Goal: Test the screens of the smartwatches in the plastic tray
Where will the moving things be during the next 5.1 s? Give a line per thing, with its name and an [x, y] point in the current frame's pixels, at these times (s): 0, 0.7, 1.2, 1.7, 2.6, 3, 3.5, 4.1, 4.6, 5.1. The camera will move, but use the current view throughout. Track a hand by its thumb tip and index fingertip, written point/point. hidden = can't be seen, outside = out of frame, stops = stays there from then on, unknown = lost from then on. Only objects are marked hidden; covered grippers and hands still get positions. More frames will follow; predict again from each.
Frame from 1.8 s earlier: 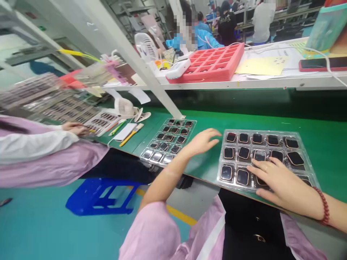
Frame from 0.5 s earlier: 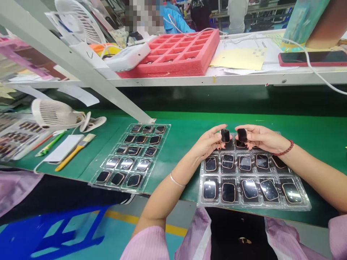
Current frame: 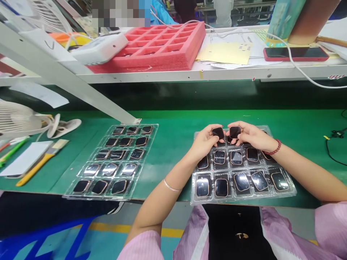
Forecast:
left hand: [220, 138]/[223, 127] [223, 139]/[225, 131] [223, 139]/[223, 133] [223, 138]/[223, 132] [221, 141]/[222, 131] [222, 135]/[223, 132] [222, 137]/[222, 128] [223, 138]/[224, 135] stops
right hand: [234, 137]/[228, 128] [234, 136]/[230, 130] [232, 137]/[228, 133] [233, 138]/[229, 134] [236, 142]/[229, 136] [235, 137]/[226, 135] [235, 137]/[228, 131] [235, 138]/[228, 134] [234, 138]/[227, 135] [235, 139]/[226, 131]

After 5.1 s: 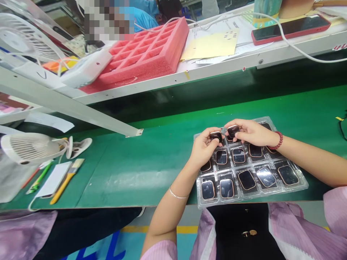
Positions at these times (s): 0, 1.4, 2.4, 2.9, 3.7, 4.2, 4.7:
left hand: [222, 139]/[221, 131] [220, 141]/[220, 130] [221, 139]/[220, 128] [221, 139]/[219, 127] [216, 132]/[218, 132] [221, 138]/[219, 128] [223, 141]/[221, 127]

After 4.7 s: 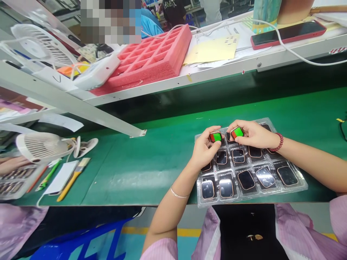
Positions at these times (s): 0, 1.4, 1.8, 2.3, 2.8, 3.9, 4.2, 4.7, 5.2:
rose-gold smartwatch: [215, 137] [214, 136] [208, 127] [215, 131] [218, 137] [219, 137] [219, 137] [218, 137] [216, 135]
rose-gold smartwatch: [237, 133] [233, 130] [235, 126] [236, 126] [237, 129] [236, 130] stops
left hand: [223, 141]/[221, 128] [221, 142]/[219, 129] [211, 130]/[213, 123] [221, 139]/[216, 123] [223, 140]/[221, 127] [224, 143]/[224, 131] [224, 141]/[224, 131] [224, 141]/[223, 131] [222, 144]/[219, 126]
right hand: [234, 142]/[228, 134] [237, 138]/[225, 128] [235, 135]/[226, 119] [235, 137]/[230, 121] [235, 137]/[231, 129] [233, 138]/[229, 132] [234, 139]/[228, 132] [234, 138]/[229, 133] [236, 143]/[230, 133]

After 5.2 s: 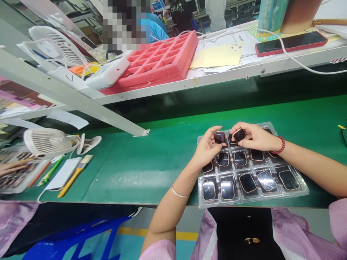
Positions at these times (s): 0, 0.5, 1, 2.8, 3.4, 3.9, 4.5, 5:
rose-gold smartwatch: [219, 136] [240, 228] [229, 132] [202, 134] [215, 136] [219, 131] [220, 136] [221, 136]
rose-gold smartwatch: [239, 135] [239, 131] [295, 196] [237, 133] [235, 133] [232, 131] [232, 135] [232, 135]
left hand: [225, 146]/[222, 128] [212, 254]/[274, 229] [232, 138]/[228, 123] [209, 145]/[210, 122] [223, 139]/[221, 130] [218, 132]/[215, 119] [220, 135]/[218, 123] [221, 136]/[218, 125]
right hand: [239, 145]/[232, 136] [239, 128]/[229, 125] [330, 209]/[261, 178] [246, 151]/[228, 127] [236, 139]/[226, 130] [234, 134]/[225, 123] [234, 140]/[226, 130] [235, 140]/[225, 130]

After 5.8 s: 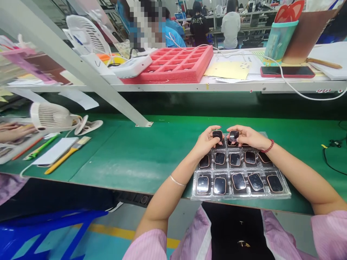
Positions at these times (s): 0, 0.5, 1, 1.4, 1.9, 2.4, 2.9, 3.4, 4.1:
rose-gold smartwatch: [217, 135] [206, 142] [203, 142] [203, 142] hidden hidden hidden hidden hidden
rose-gold smartwatch: [234, 135] [220, 140] hidden hidden hidden hidden hidden hidden hidden
left hand: [221, 139]/[221, 128] [208, 138]/[209, 136] [236, 145]/[235, 140] [236, 140]/[239, 134] [232, 136]/[232, 128] [231, 143]/[233, 132] [232, 136]/[232, 135] [231, 142]/[232, 136] [233, 143]/[233, 138]
right hand: [235, 142]/[226, 132] [218, 138]/[217, 138] [247, 141]/[249, 136] [243, 134]/[249, 133] [248, 138]/[241, 129] [244, 143]/[236, 132] [243, 140]/[239, 137] [241, 142]/[237, 138] [240, 143]/[236, 139]

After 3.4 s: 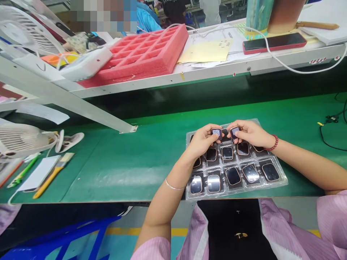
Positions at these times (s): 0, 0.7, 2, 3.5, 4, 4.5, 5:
left hand: [221, 136]/[221, 129] [223, 136]/[223, 131] [218, 128]/[221, 132] [221, 136]/[222, 132] stops

